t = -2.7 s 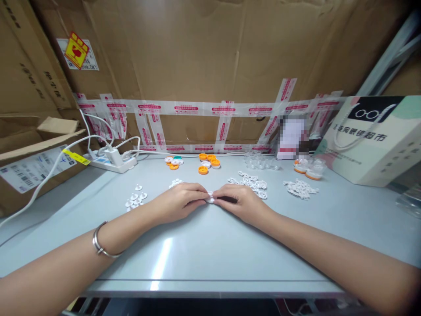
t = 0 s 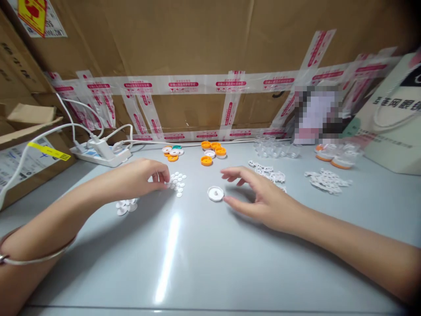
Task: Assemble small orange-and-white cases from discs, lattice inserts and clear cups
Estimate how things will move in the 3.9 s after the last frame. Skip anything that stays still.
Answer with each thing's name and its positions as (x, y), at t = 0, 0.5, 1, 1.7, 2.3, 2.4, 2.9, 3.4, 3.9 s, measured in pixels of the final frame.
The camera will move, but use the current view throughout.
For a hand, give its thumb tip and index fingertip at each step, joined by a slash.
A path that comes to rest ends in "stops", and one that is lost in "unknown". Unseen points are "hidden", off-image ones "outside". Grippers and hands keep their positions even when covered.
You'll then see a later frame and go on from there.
small white disc: hidden hidden (167, 184) (215, 190) (214, 192) hidden hidden hidden hidden
left hand: (167, 184)/(166, 184) (172, 185)/(172, 185) (166, 186)/(168, 185) (209, 189)/(215, 192) (203, 193)/(212, 198) (202, 195)/(212, 198) (199, 191)/(210, 191) (174, 186)/(173, 185) (171, 184)/(173, 187)
right hand: (229, 197)/(222, 175) (218, 202)/(212, 185) (220, 202)/(212, 188) (215, 201)/(216, 192) (215, 201)/(217, 193) (215, 201)/(217, 193) (215, 203)/(218, 193) (220, 201)/(222, 179) (243, 175)/(239, 172)

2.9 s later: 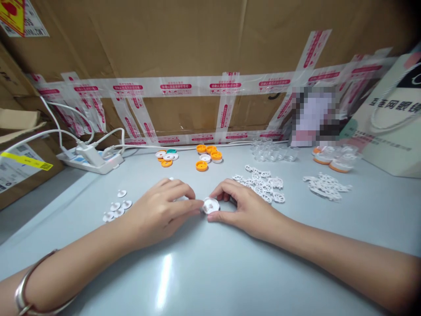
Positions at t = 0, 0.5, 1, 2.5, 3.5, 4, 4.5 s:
white round base: (210, 206) (209, 207) (209, 207) (207, 206) (206, 206) (206, 214) (206, 215)
left hand: (191, 204)/(203, 204) (165, 198)/(164, 195) (162, 195)/(164, 197) (197, 241)/(214, 216) (195, 239)/(214, 217) (183, 223)/(207, 215) (202, 223)/(209, 199)
right hand: (208, 217)/(212, 204) (213, 215)/(216, 189) (237, 189)/(233, 185) (220, 207)/(214, 207) (221, 206)/(211, 204) (220, 228)/(214, 209) (211, 226)/(209, 210)

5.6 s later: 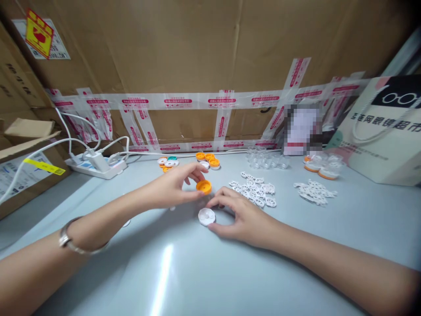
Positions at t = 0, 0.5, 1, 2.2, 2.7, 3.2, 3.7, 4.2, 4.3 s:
orange round cap: (204, 187) (206, 212) stops
left hand: (205, 193)/(209, 174) (206, 221)/(215, 203) (204, 222)/(214, 210) (206, 220)/(212, 209) (206, 219)/(210, 209) (204, 212)/(206, 199) (200, 208)/(204, 196) (210, 207)/(213, 192) (208, 204)/(212, 189)
right hand: (213, 226)/(208, 214) (210, 224)/(205, 209) (211, 227)/(207, 212) (213, 223)/(205, 212) (211, 222)/(205, 204) (312, 155)/(305, 176) (290, 175)/(293, 175) (219, 199)/(222, 193) (217, 202)/(220, 195)

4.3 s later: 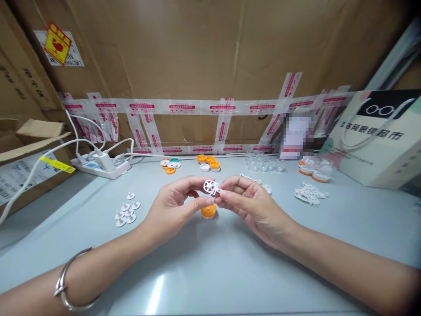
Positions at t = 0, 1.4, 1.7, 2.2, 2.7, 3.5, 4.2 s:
white lattice insert with stem: (211, 187) (201, 188) (205, 192) (207, 191) (208, 194) (212, 194) (211, 191)
white lattice cover: hidden (234, 186) (228, 186) (212, 190) (212, 194) (213, 194) (213, 190)
left hand: (212, 198)/(215, 185) (206, 192)/(206, 186) (212, 201)/(211, 193) (208, 197)/(217, 185) (208, 199)/(216, 187) (209, 200)/(214, 199) (204, 196)/(207, 195)
right hand: (221, 195)/(223, 191) (233, 191)/(238, 191) (226, 182)/(233, 185) (217, 192)/(223, 197) (216, 193)/(208, 185) (211, 200)/(210, 198) (216, 190)/(212, 190)

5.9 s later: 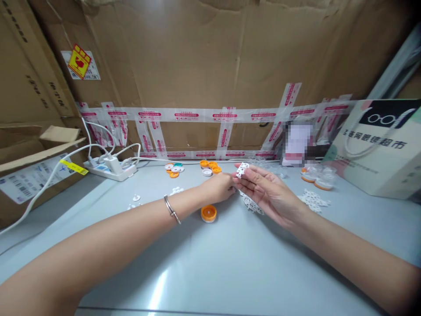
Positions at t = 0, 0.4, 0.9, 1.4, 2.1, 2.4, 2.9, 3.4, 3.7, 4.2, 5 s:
white lattice insert with stem: (242, 170) (232, 181) (217, 207) (216, 208) (216, 203) (213, 198) (203, 192) (208, 203) stops
white lattice cover: hidden (215, 186) (212, 196) (212, 202) (215, 200) hidden hidden hidden hidden hidden hidden
left hand: (235, 190)/(239, 192) (215, 189)/(223, 183) (212, 199)/(218, 194) (213, 207)/(222, 202) (211, 200)/(218, 196) (217, 206)/(220, 197) (207, 198)/(205, 192) (212, 207)/(215, 204) (212, 207)/(218, 204) (207, 205)/(215, 203) (210, 207)/(215, 206)
right hand: (245, 170)/(240, 169) (234, 179)/(226, 180) (220, 201)/(208, 203) (218, 202)/(205, 205) (215, 201)/(211, 201) (215, 200)/(220, 202) (214, 207)/(218, 192) (209, 221)/(208, 208) stops

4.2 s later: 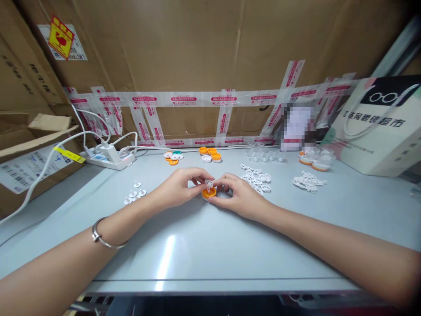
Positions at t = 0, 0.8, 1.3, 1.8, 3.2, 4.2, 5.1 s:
clear plastic cup: hidden hidden hidden hidden (293, 119) (211, 182) (211, 182)
left hand: (209, 186)/(216, 184) (212, 188)/(216, 186) (213, 191)/(212, 189) (213, 191)/(212, 189) (212, 201)/(205, 190) (214, 199)/(210, 190) (216, 198)/(214, 192)
right hand: (210, 199)/(207, 190) (209, 199)/(207, 192) (209, 199)/(207, 192) (210, 199)/(207, 192) (283, 123)/(289, 111) (214, 189)/(205, 181) (215, 189)/(208, 167)

